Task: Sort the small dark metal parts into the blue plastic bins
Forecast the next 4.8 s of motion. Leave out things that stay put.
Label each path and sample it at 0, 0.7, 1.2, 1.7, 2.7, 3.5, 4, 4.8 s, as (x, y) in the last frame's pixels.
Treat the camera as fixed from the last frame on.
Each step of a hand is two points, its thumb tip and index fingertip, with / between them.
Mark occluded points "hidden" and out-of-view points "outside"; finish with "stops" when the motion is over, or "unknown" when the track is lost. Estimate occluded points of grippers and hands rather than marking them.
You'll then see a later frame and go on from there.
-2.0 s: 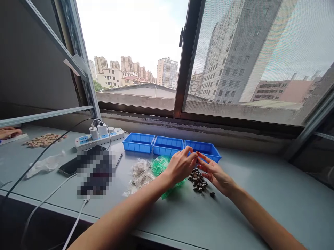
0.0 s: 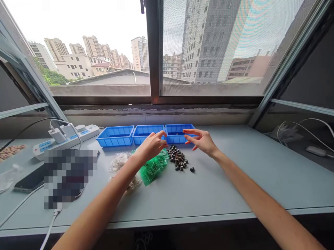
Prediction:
small dark metal part: (193, 169) (193, 169) (193, 169) (193, 169) (187, 157) (175, 144) (172, 146) (172, 146)
left hand: (167, 145)/(165, 149) (175, 147)/(168, 149) (169, 147)/(165, 150) (165, 145)/(165, 144) (166, 148)/(166, 148) (176, 146)/(175, 145) (170, 148)/(169, 145) (171, 148)/(169, 148)
right hand: (182, 136)/(181, 132) (184, 162)/(180, 155) (182, 158)/(181, 151) (188, 159)/(183, 154) (186, 157)/(187, 158) (175, 145)/(172, 148) (172, 147)/(170, 148) (172, 146)/(171, 147)

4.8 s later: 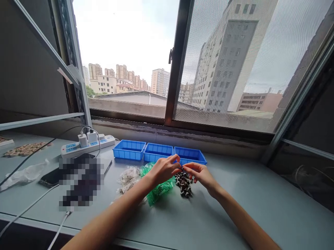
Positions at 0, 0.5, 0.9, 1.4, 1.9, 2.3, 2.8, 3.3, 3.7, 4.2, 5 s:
small dark metal part: (182, 168) (196, 161) (201, 159) (201, 157) hidden hidden hidden hidden hidden hidden hidden
small dark metal part: hidden hidden hidden hidden hidden hidden (186, 175) (186, 175) (186, 173) (185, 166) (184, 166)
left hand: (180, 169)/(178, 169) (174, 165)/(175, 168) (175, 163)/(171, 165) (176, 163)/(173, 166) (174, 161)/(172, 164) (176, 165)/(170, 170) (176, 161)/(171, 169) (175, 166)/(172, 171) (179, 166)/(174, 168) (185, 171)/(181, 168) (182, 167)/(181, 166)
right hand: (183, 168)/(181, 169) (195, 159)/(194, 159) (198, 157)/(199, 157) (199, 157)/(199, 154) (191, 168)/(187, 165) (185, 178)/(184, 177) (185, 177)/(185, 177) (188, 176)/(186, 178) (188, 173)/(185, 174) (185, 166)/(181, 161) (184, 168)/(181, 163)

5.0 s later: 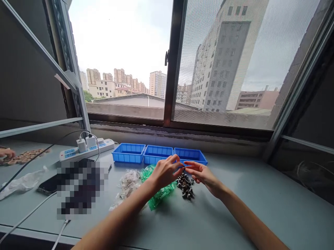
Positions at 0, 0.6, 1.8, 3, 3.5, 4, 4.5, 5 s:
small dark metal part: hidden hidden hidden hidden hidden (191, 181) (184, 170) (183, 169)
left hand: (183, 169)/(182, 167) (186, 170)/(185, 166) (180, 165)/(180, 161) (177, 166)/(178, 167) (178, 169)/(175, 170) (179, 167)/(176, 169) (185, 179)/(182, 172) (182, 172)/(181, 168)
right hand: (184, 170)/(182, 164) (184, 169)/(180, 164) (187, 163)/(185, 163) (188, 170)/(189, 172) (190, 176)/(193, 179) (192, 183)/(191, 183) (183, 170)/(183, 176) (181, 169)/(177, 170)

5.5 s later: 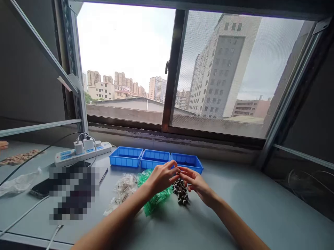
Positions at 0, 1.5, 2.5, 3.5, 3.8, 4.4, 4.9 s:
small dark metal part: (178, 172) (196, 164) (196, 165) hidden hidden hidden hidden
left hand: (180, 176)/(178, 173) (176, 168)/(173, 170) (176, 169)/(169, 174) (172, 172)/(172, 173) (173, 175)/(171, 176) (172, 173)/(172, 175) (175, 179)/(172, 180)
right hand: (179, 174)/(175, 168) (195, 162)/(192, 163) (194, 164)/(194, 163) (182, 180)/(183, 184) (182, 181)/(183, 185) (183, 181)/(182, 182) (182, 182)/(180, 182)

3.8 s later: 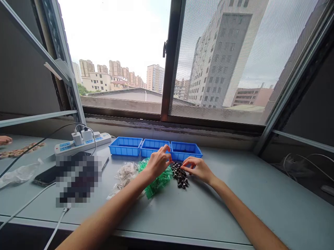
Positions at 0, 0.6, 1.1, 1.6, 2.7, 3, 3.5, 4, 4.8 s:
small dark metal part: hidden hidden (180, 166) (182, 160) (179, 160) (180, 160) (191, 152) (195, 151) (193, 150)
left hand: (171, 162)/(170, 163) (171, 160)/(171, 162) (173, 165)/(171, 166) (175, 164)/(174, 166) (175, 161)/(179, 160) (177, 163)/(178, 159) (172, 161)/(174, 163) (175, 162)/(171, 162) (174, 159)/(172, 160)
right hand: (180, 167)/(182, 170) (182, 166)/(180, 168) (180, 168)/(178, 168) (181, 160)/(179, 161) (179, 162)/(177, 157) (179, 160)/(178, 155) (190, 150)/(188, 153) (193, 150)/(193, 150) (192, 149)/(191, 148)

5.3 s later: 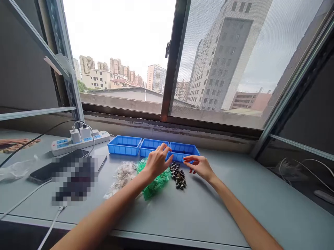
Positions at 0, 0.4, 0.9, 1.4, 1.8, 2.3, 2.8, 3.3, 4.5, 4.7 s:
small dark metal part: hidden hidden hidden hidden hidden (183, 168) (181, 159) (179, 159) (196, 151) hidden
left hand: (172, 155)/(170, 152) (168, 152)/(166, 153) (167, 153)/(167, 154) (168, 153)/(167, 154) (170, 155)/(167, 156) (170, 155)/(168, 156) (178, 165)/(176, 160) (177, 161)/(179, 159) (172, 155)/(172, 158) (172, 158)/(170, 160)
right hand: (182, 162)/(182, 161) (179, 171)/(179, 169) (180, 170)/(179, 169) (180, 171)/(178, 166) (181, 169)/(179, 165) (184, 170)/(181, 166) (181, 161)/(179, 159) (179, 161)/(176, 155) (194, 150)/(194, 150) (190, 152)/(190, 147)

